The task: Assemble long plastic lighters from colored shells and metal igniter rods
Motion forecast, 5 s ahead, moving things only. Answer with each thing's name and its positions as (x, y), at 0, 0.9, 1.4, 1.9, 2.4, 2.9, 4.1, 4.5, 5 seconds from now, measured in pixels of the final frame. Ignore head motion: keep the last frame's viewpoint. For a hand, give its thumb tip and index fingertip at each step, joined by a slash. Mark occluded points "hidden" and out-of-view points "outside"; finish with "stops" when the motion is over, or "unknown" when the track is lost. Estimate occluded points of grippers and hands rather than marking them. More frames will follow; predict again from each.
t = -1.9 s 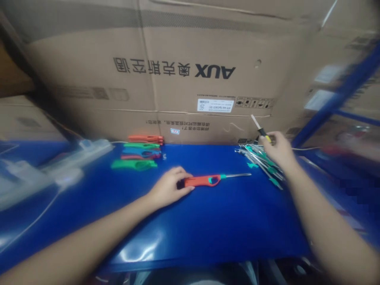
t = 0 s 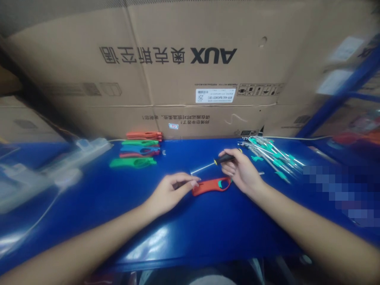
left hand: (197, 183)/(200, 183) (193, 175)/(193, 179) (193, 176)/(194, 179) (193, 177)/(195, 180) (192, 175)/(195, 179) (192, 175)/(194, 179) (199, 187)/(197, 189) (203, 199)/(202, 201) (203, 205)/(205, 184)
right hand: (224, 150)/(222, 156) (223, 152)/(221, 158) (228, 148)/(225, 155) (228, 148)/(224, 155) (228, 148)/(225, 155) (228, 149)/(225, 156) (218, 159)/(227, 138) (208, 179)/(216, 145) (210, 178)/(218, 147)

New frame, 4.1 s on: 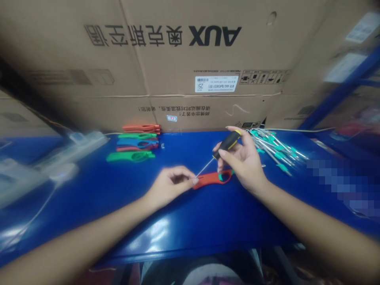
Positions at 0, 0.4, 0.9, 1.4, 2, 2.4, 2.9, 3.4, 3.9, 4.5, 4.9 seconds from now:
black and yellow screwdriver: (221, 150) (217, 158) (216, 158) (215, 159) (214, 163) (213, 165) (215, 166) (206, 159) (207, 164) (214, 167) (213, 166)
left hand: (199, 181)/(196, 183) (203, 192)/(202, 194) (202, 198)/(204, 178) (197, 194)/(205, 178) (197, 195)/(205, 180) (197, 195)/(205, 181) (198, 194)/(206, 183) (200, 196)/(206, 182) stops
right hand: (219, 152)/(229, 130) (208, 173)/(217, 137) (210, 172)/(219, 139) (210, 170)/(218, 140) (210, 176)/(218, 146) (209, 178)/(215, 148) (205, 177)/(209, 146) (197, 168)/(193, 150) (212, 161)/(196, 145) (203, 173)/(197, 155) (204, 173)/(198, 150)

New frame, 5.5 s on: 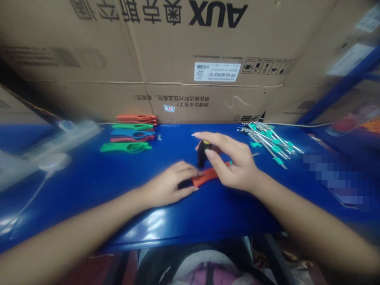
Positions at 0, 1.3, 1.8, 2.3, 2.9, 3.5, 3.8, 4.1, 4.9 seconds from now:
right hand: (209, 153)/(195, 137) (201, 159)/(200, 145) (205, 157)/(195, 141) (213, 143)/(197, 135) (200, 158)/(197, 140) (210, 151)/(189, 141) (208, 152)/(191, 142) (206, 153)/(196, 141) (208, 155)/(191, 145)

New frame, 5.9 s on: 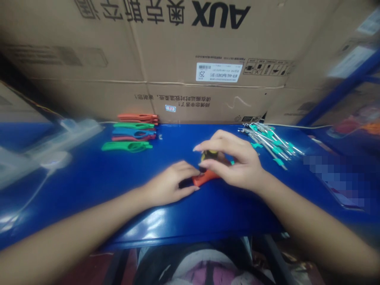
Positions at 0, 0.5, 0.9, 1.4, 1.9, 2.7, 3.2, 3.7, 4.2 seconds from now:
right hand: (203, 163)/(195, 151) (205, 162)/(191, 144) (206, 159)/(193, 142) (209, 158)/(189, 141) (205, 162)/(193, 146) (205, 160)/(188, 146) (199, 164)/(193, 153) (198, 168)/(193, 154) (201, 163)/(195, 154)

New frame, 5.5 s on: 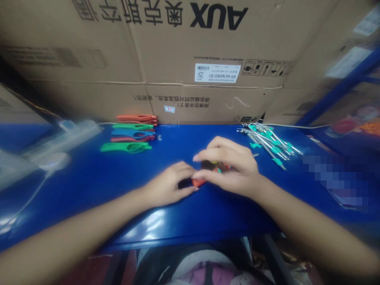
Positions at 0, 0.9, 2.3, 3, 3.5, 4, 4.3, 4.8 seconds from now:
red long lighter: (201, 181) (203, 152) (199, 126) stops
black and yellow screwdriver: (208, 165) (269, 120) hidden hidden hidden hidden hidden hidden
green lighter shell half: (126, 146) (126, 146) (126, 146) (142, 147) (192, 171) (196, 161) (196, 156) (200, 176)
green lighter shell half: (126, 150) (126, 150) (126, 150) (142, 149) (192, 174) (197, 164) (196, 160) (194, 161)
left hand: (197, 188)/(200, 182) (188, 156)/(189, 151) (189, 155)/(193, 151) (142, 153)/(137, 154) (193, 176)/(196, 172) (187, 167)/(189, 156) (186, 167)/(188, 150) (187, 167)/(189, 159)
right hand: (196, 176)/(194, 163) (263, 113)/(257, 118) unknown

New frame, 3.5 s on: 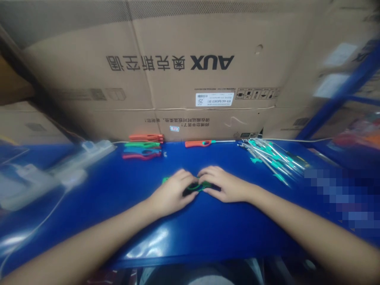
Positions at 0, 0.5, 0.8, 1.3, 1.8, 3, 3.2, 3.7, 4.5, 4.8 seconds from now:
green lighter shell half: (195, 186) (199, 177) (199, 172) (203, 191) (199, 183) (199, 183) (199, 183) (197, 184) (192, 182) (194, 181)
green lighter shell half: (195, 188) (199, 179) (198, 175) (197, 176) (198, 178) (196, 169) stops
metal igniter rod with wire: hidden hidden hidden hidden hidden hidden hidden hidden (224, 156) (210, 168)
left hand: (197, 191)/(199, 187) (190, 182)/(193, 171) (190, 182)/(191, 166) (190, 182)/(192, 174) (191, 181)/(194, 176) (180, 180)/(186, 176) (187, 182)/(190, 174) (190, 189)/(189, 182) (186, 186)/(186, 178) (191, 184)/(189, 174)
right hand: (205, 191)/(198, 186) (215, 182)/(215, 181) (216, 166)/(217, 168) (219, 180)/(225, 184) (216, 187)/(211, 180) (254, 157)/(255, 153) (262, 162)/(263, 161) (263, 160)/(262, 157) (227, 161)/(225, 163) (214, 172)/(210, 171)

